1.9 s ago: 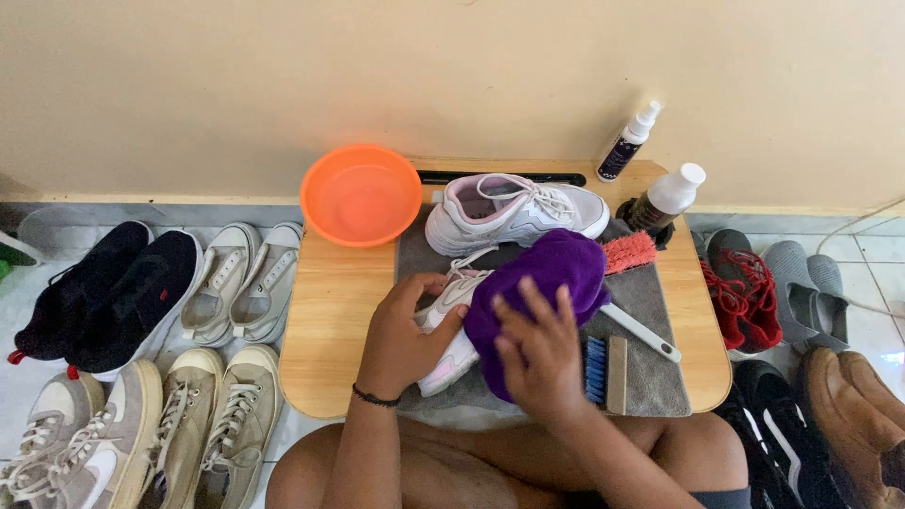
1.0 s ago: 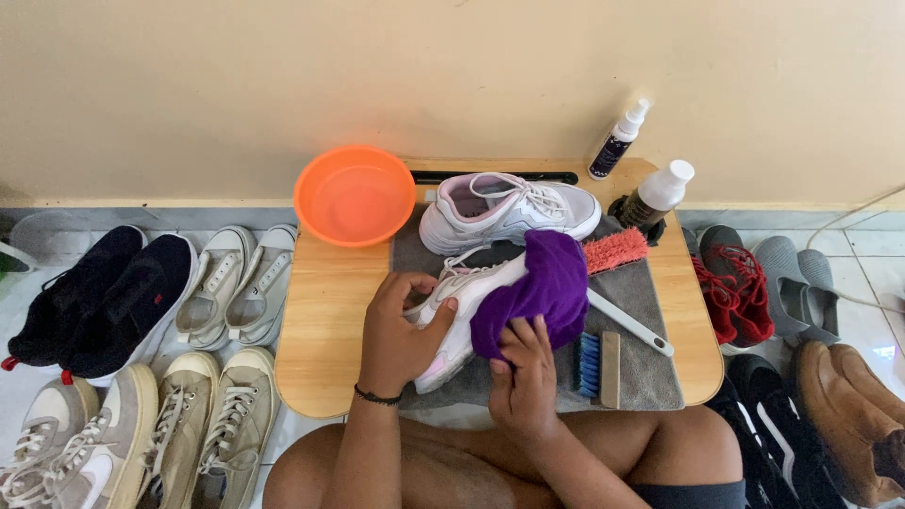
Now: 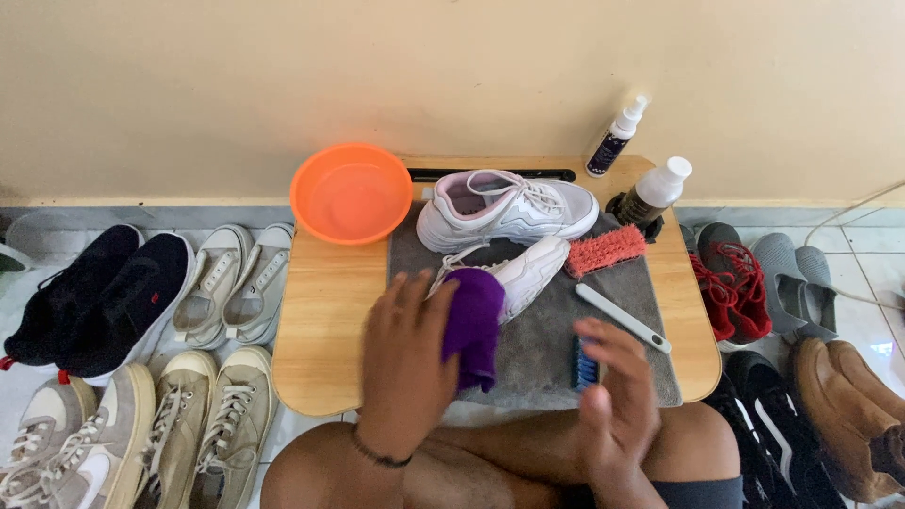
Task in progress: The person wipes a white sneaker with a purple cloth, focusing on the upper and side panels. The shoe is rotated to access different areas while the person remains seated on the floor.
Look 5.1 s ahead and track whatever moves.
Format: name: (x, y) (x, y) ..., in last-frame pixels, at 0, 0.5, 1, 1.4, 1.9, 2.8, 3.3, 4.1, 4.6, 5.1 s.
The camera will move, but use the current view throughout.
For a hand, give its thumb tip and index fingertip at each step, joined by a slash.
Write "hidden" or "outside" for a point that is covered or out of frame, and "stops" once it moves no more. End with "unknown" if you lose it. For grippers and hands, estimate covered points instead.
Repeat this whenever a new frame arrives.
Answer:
white sneaker with pink lining: (512, 287) (507, 277) (502, 285) (484, 314) (488, 314) (475, 291) (484, 322) (492, 309) (495, 315) (480, 314)
purple cloth: (474, 324) (490, 317) (481, 344) (383, 372) (413, 349) (420, 374) (572, 402) (505, 398) (513, 413) (518, 409)
left hand: (460, 346)/(449, 287) (477, 366)/(497, 302) (466, 375)/(487, 335) (372, 389)/(390, 354) (420, 348)/(421, 301) (435, 382)/(428, 315) (572, 427)/(554, 370) (489, 352)/(476, 342) (475, 353)/(474, 336) (440, 331)/(438, 308)
right hand: (597, 390)/(585, 352) (510, 352)/(505, 308) (521, 310)/(549, 265) (533, 302)/(556, 274) (545, 323)/(556, 283) (489, 343)/(524, 297) (576, 413)/(592, 358) (511, 380)/(514, 343) (531, 417)/(537, 361) (551, 395)/(551, 405)

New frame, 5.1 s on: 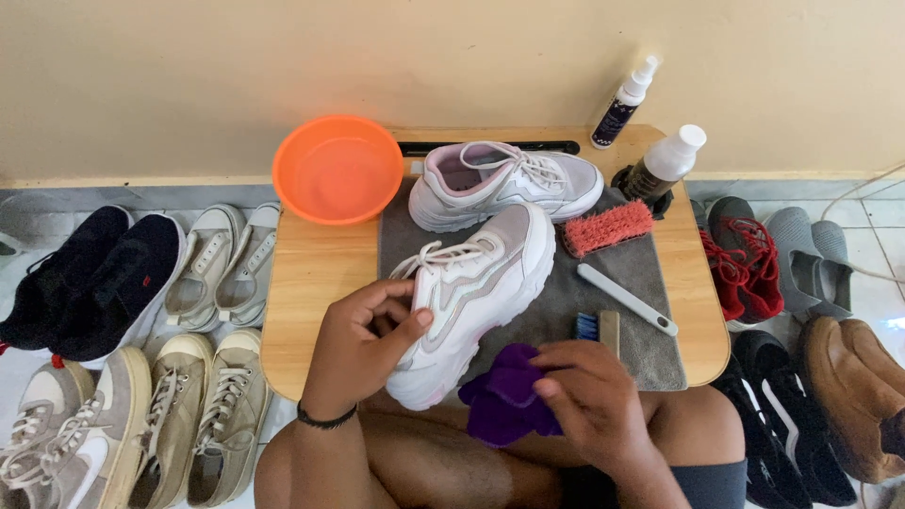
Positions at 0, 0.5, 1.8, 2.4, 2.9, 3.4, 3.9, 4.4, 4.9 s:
purple cloth: (511, 396) (542, 383) (467, 372) (475, 390) (474, 387) (504, 364) (516, 365) (511, 390) (538, 388)
left hand: (429, 315)/(427, 291) (428, 294)/(418, 265) (435, 305)/(427, 299) (433, 298)/(423, 294) (415, 286)/(419, 307) (418, 296)/(433, 291) (407, 291)/(428, 293) stops
right hand: (545, 383)/(545, 392) (641, 387)/(623, 401) (462, 340)/(453, 327) (472, 308)/(464, 313) (470, 330)/(463, 332) (534, 283)/(528, 277) (565, 302)/(556, 294) (533, 346)/(521, 319) (576, 336)/(566, 315)

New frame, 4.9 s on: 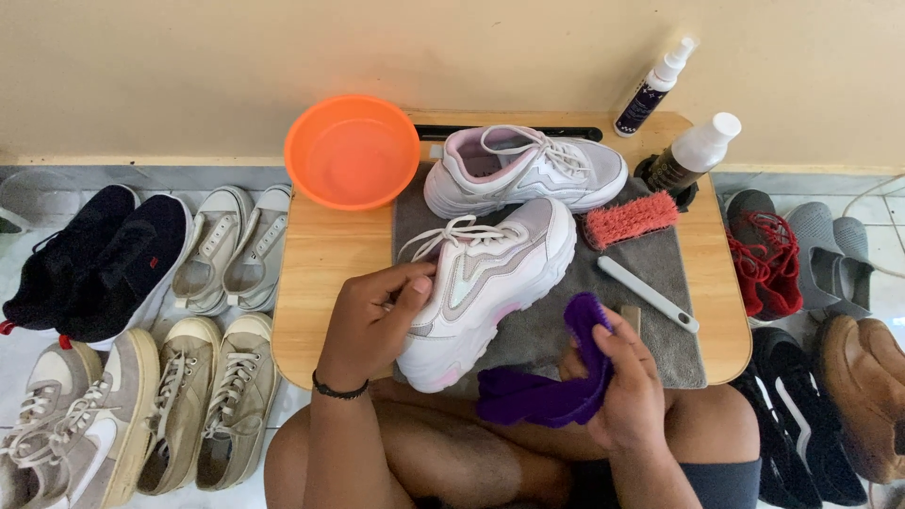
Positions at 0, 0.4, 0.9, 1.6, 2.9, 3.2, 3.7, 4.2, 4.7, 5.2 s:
white sneaker with pink lining: (484, 286) (485, 288) (502, 290) (449, 286) (457, 287) (462, 292) stops
purple cloth: (556, 385) (539, 382) (544, 373) (536, 372) (608, 383) (632, 381) (622, 382) (558, 368) (538, 302) (544, 299)
wooden brush with blue bristles: (629, 321) (629, 321) (629, 321) (629, 321) (659, 322) (698, 276) (675, 277) stops
left hand: (428, 283)/(443, 280) (436, 288)/(440, 262) (493, 336)/(447, 344) (423, 327)/(406, 309) (463, 330)/(440, 250) (460, 338)/(443, 272) (466, 322)/(449, 272) (466, 296)/(449, 269) stops
right hand: (598, 332)/(586, 311) (570, 343)/(564, 315) (582, 328)/(582, 297) (563, 343)/(565, 307) (677, 337)/(653, 302) (683, 285)/(727, 269) (675, 324)/(674, 294) (556, 325)/(555, 288) (531, 338)/(535, 295) (534, 326)/(545, 282)

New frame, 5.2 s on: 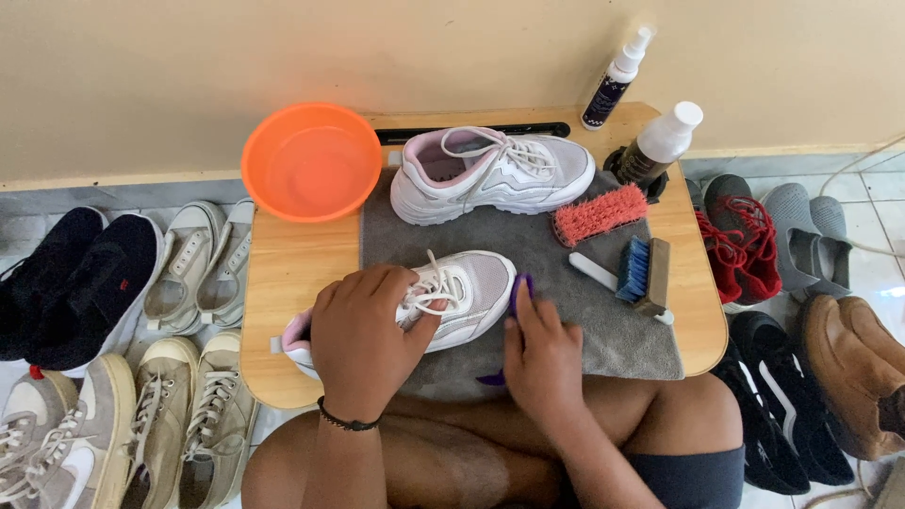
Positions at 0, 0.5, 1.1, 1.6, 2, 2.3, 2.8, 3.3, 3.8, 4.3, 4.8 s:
purple cloth: (518, 301) (505, 312) (499, 365) (503, 372) (457, 347) (488, 378) (493, 378) (489, 369) (477, 328) (488, 372) (481, 368)
right hand: (509, 330)/(518, 284) (499, 347)/(506, 301) (513, 330)/(514, 282) (521, 331)/(516, 280) (469, 395)/(452, 344) (500, 364)/(502, 312) (511, 351)/(511, 298) (508, 336)/(502, 283) (483, 369)/(469, 318) (504, 343)/(516, 290) (494, 344)/(510, 291)

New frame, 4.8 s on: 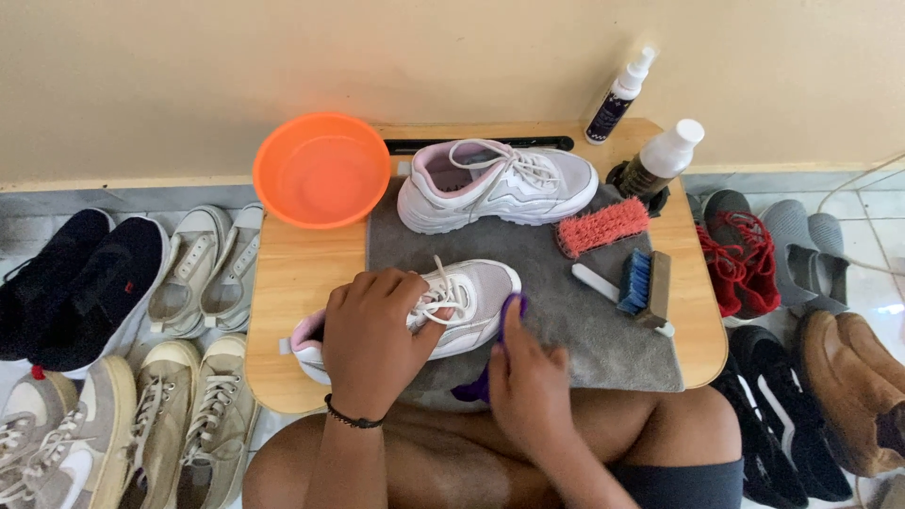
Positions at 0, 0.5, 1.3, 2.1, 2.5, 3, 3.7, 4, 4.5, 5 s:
purple cloth: (484, 376) (490, 380) (470, 354) (486, 390) (480, 396) (484, 384) (482, 388) (481, 346) (479, 333) (479, 386)
right hand: (497, 353)/(513, 300) (507, 346)/(518, 294) (468, 401)/(473, 341) (504, 357)/(515, 301) (492, 377)/(496, 321) (493, 382)/(495, 328) (494, 363)/(499, 302) (487, 359)/(490, 300) (483, 364)/(485, 306) (498, 354)/(486, 297)

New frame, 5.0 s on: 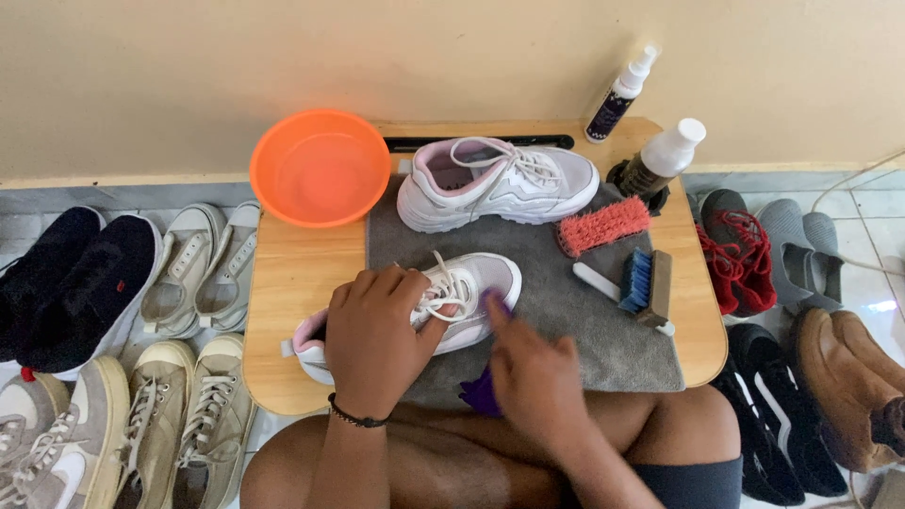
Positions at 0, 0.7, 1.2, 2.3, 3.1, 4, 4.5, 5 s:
white sneaker with pink lining: (438, 307) (439, 305) (440, 305) (439, 305) (443, 310) (437, 315) (417, 323) (423, 326)
purple cloth: (481, 386) (499, 376) (500, 376) (518, 369) (507, 379) (509, 388) (511, 379) (526, 374)
left hand: (448, 306)/(422, 298) (447, 304)/(422, 298) (450, 306)/(422, 299) (452, 312)/(426, 293) (457, 314)/(426, 301) (450, 351)/(435, 274) (291, 303)/(332, 320) (374, 390)/(364, 310)
right hand: (500, 354)/(488, 296) (516, 347)/(519, 293) (516, 343)/(520, 290) (524, 296)/(511, 252) (528, 331)/(520, 277) (530, 344)/(528, 289) (533, 331)/(533, 281) (540, 321)/(526, 276)

